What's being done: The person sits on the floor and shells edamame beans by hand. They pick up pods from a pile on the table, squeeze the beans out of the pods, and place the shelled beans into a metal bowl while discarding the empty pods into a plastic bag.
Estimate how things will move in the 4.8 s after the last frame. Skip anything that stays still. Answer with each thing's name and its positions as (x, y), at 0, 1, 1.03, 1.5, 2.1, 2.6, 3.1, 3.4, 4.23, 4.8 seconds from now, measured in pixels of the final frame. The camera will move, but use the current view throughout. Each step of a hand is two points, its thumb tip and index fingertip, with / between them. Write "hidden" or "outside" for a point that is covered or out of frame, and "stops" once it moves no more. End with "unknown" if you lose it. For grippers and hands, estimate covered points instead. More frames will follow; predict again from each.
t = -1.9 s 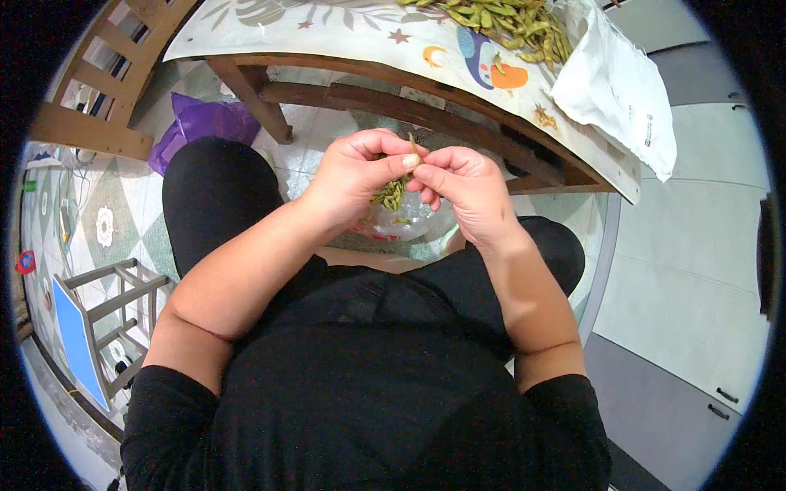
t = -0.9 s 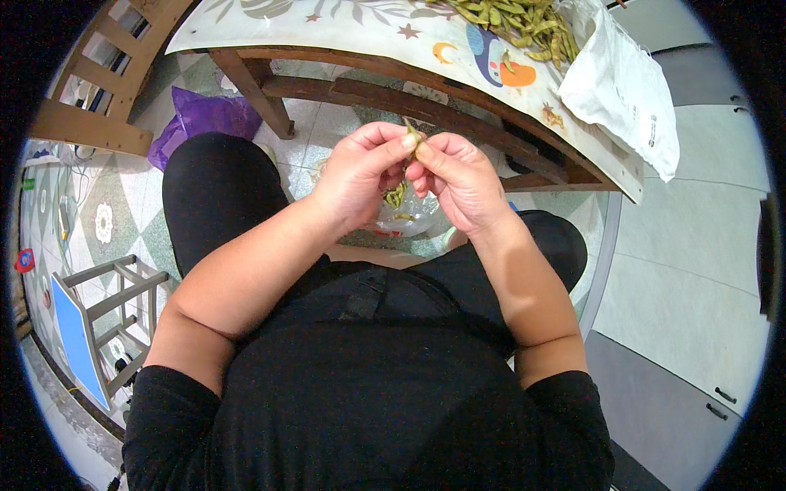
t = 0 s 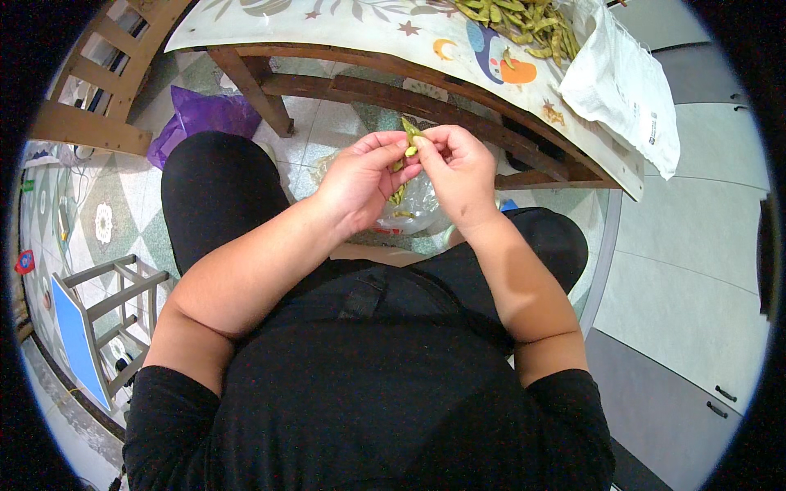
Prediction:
green edamame pod: hidden outside outside (407, 23) (419, 138) (417, 163) (424, 171) (420, 134) (418, 144) (425, 136)
handful of shelled edamame beans: (398, 163) (380, 160) (381, 160) hidden hidden hidden hidden hidden hidden hidden
left hand: (400, 138)/(406, 134) (385, 125)/(392, 145) (386, 126)/(394, 145) (400, 112)/(416, 110) (418, 145)/(430, 121) (415, 150)/(426, 142) (417, 155)/(424, 143) (412, 144)/(420, 124) (416, 143)/(427, 138) (412, 148)/(419, 113)
right hand: (419, 142)/(420, 141) outside outside (460, 44)/(455, 37) (441, 130)/(423, 144) (427, 144)/(411, 156) (432, 148)/(410, 162) (431, 140)/(421, 144) (418, 155)/(413, 158) (429, 144)/(428, 154)

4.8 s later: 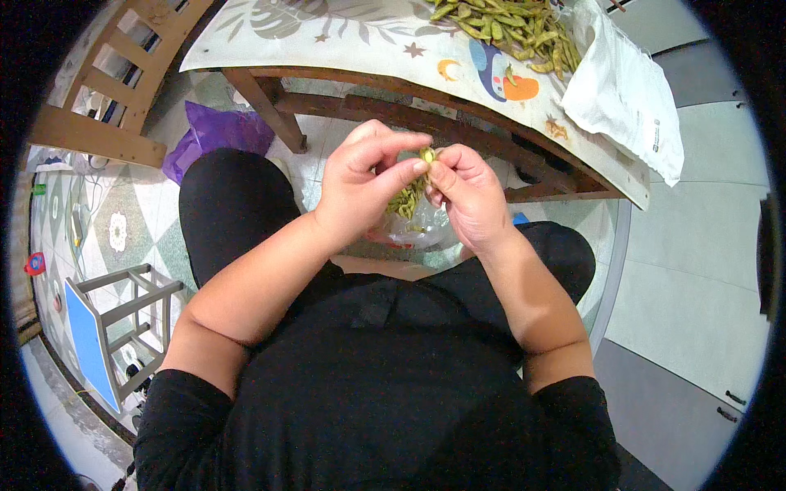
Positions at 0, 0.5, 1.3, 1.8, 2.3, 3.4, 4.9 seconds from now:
green edamame pod: (443, 11) (443, 11) (443, 11) (443, 11) outside (423, 182) (420, 152)
handful of shelled edamame beans: hidden hidden (367, 142) (378, 156) hidden hidden (396, 172)
left hand: (419, 167)/(425, 134) (427, 172)/(425, 147) (370, 119)/(380, 120) (379, 129)/(388, 136) (396, 127)/(403, 145) (422, 175)/(421, 167) (406, 147)/(415, 149)
right hand: (435, 163)/(434, 172) (430, 170)/(433, 176) (430, 176)/(439, 169) (460, 84)/(463, 82) (457, 10)/outside (427, 185)/(420, 190) (426, 153)/(427, 157)

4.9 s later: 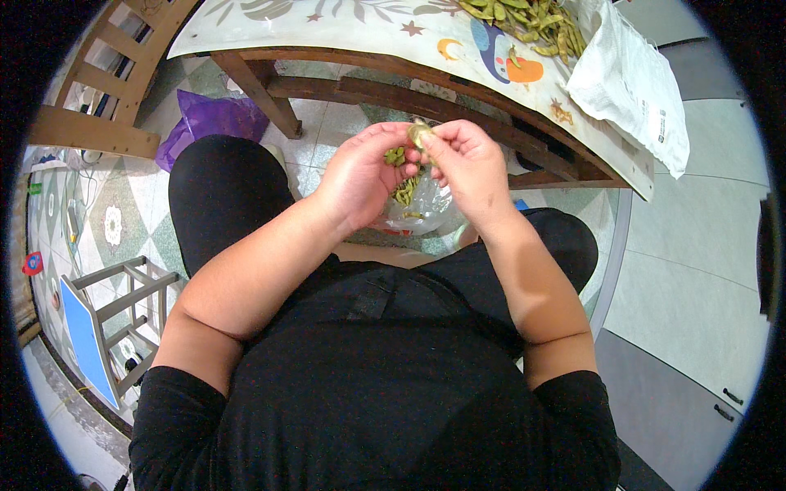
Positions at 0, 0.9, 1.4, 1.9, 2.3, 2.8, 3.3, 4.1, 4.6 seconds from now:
green edamame pod: (420, 135) (414, 138) (412, 142) (408, 121) (418, 122) (417, 124) (420, 125) (402, 133) (413, 133)
handful of shelled edamame beans: (394, 156) (393, 168) (400, 168) (381, 137) hidden hidden hidden (389, 165) (387, 164)
left hand: (405, 130)/(414, 131) (408, 141)/(413, 140) (409, 146)/(416, 141) (412, 132)/(410, 130) (413, 131)/(415, 137) (415, 136)/(412, 143) (414, 141)/(408, 149) (402, 137)/(408, 141) (397, 139)/(407, 137)
right hand: (426, 136)/(427, 141) (423, 143)/(428, 142) (422, 143)/(425, 143) (426, 137)/(422, 141) (428, 143)/(419, 159) (430, 143)/(416, 166) (423, 148)/(405, 169) (416, 158)/(426, 162) (424, 154)/(437, 160)

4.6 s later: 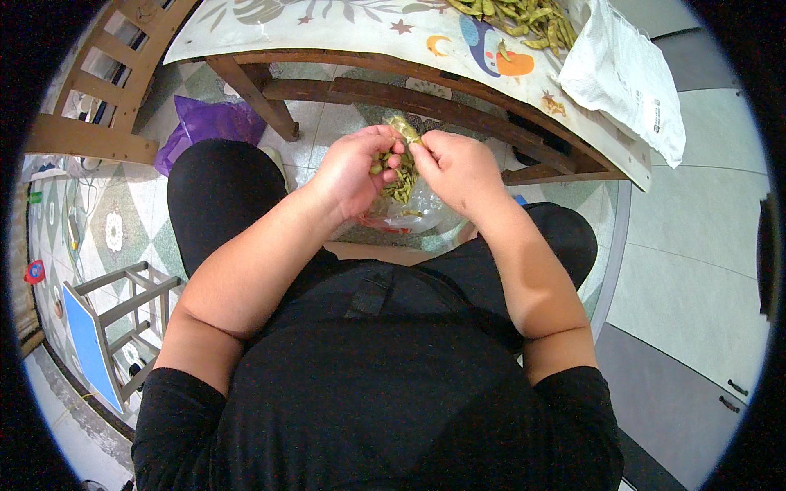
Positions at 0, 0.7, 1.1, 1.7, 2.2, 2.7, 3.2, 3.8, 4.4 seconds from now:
green edamame pod: hidden (462, 6) (463, 3) (460, 48) (426, 153) (408, 126) (411, 152) (407, 146) (409, 140)
handful of shelled edamame beans: (381, 162) (367, 151) (370, 155) hidden hidden (366, 135) (370, 143) hidden hidden
left hand: (390, 137)/(400, 134) (367, 123)/(377, 129) (379, 124)/(394, 122) (401, 117)/(415, 114) (410, 139)/(415, 133) (407, 135)/(409, 124) (409, 143)/(407, 142) (394, 130)/(398, 136) (399, 130)/(406, 131)
right hand: (417, 151)/(431, 156) (445, 118)/(444, 114) (475, 11)/(479, 11) (477, 59)/(476, 57) (430, 133)/(417, 138) (420, 140)/(411, 142) (415, 152)/(406, 157) (413, 143)/(411, 154) (413, 140)/(415, 147)

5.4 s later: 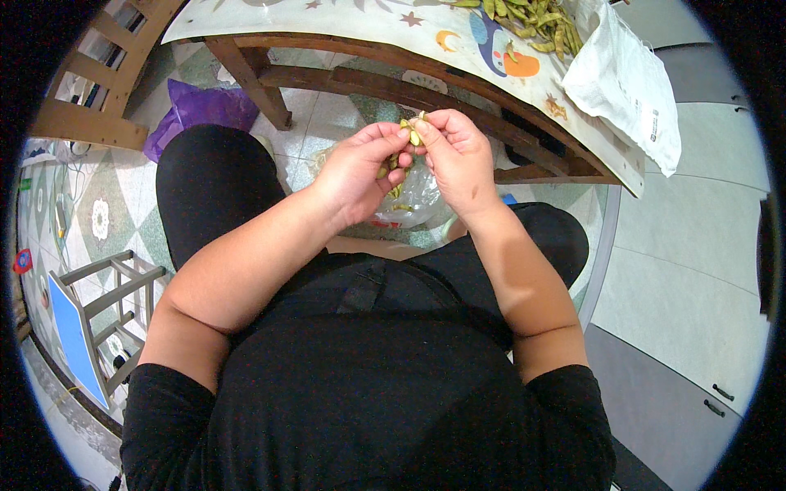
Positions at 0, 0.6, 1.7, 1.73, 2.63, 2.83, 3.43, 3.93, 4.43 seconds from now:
green edamame pod: (465, 4) (465, 4) (465, 4) (465, 4) (465, 4) (465, 4) outside (440, 100) (419, 128)
handful of shelled edamame beans: (388, 166) (386, 161) (383, 157) (383, 157) (369, 140) (368, 144) (370, 142) (372, 127) (373, 132)
left hand: (401, 130)/(406, 134) (394, 133)/(405, 134) (397, 123)/(402, 121) (397, 123)/(402, 120) (366, 104)/(384, 114) (366, 106)/(381, 119) (381, 115)/(396, 111) (412, 122)/(415, 104) (413, 131)/(417, 122)
right hand: (420, 124)/(416, 125) (412, 134)/(412, 124) (431, 119)/(430, 113) (431, 119)/(429, 114) (428, 131)/(440, 132) (456, 99)/(474, 114) (481, 4)/outside (447, 108)/(440, 101) (437, 131)/(427, 134)

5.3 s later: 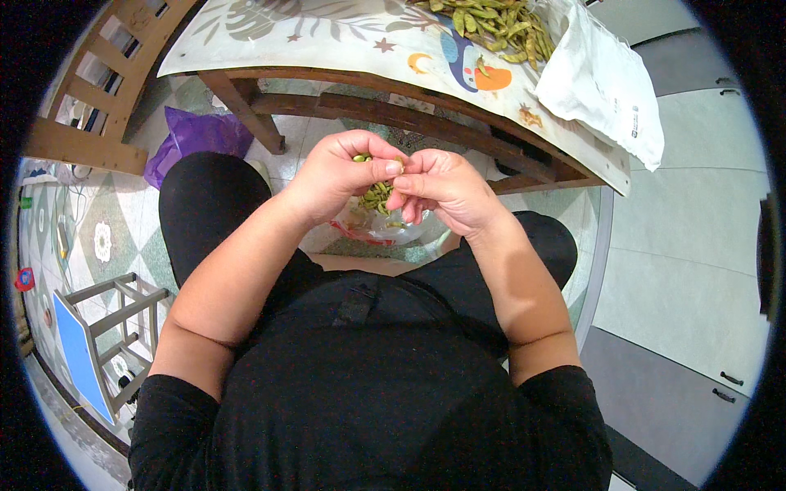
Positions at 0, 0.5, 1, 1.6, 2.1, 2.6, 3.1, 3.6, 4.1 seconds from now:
green edamame pod: (402, 168) (397, 172) (386, 163) (393, 170) (396, 156) (391, 159) hidden hidden hidden
handful of shelled edamame beans: (361, 160) (360, 163) (351, 159) (353, 163) (349, 155) (345, 146) (341, 137) hidden hidden
left hand: (398, 165)/(398, 162) (393, 160)/(389, 167) (383, 158)/(382, 163) (380, 156)/(383, 157) (382, 152)/(390, 152) (371, 141)/(374, 141) (343, 104)/(355, 105) outside outside
right hand: (401, 178)/(401, 186) (398, 180)/(391, 186) (391, 167)/(382, 179) (395, 166)/(383, 178) (398, 162)/(395, 175) (392, 165)/(393, 167) (395, 169)/(398, 164) (394, 176)/(394, 170) (412, 191)/(409, 187)

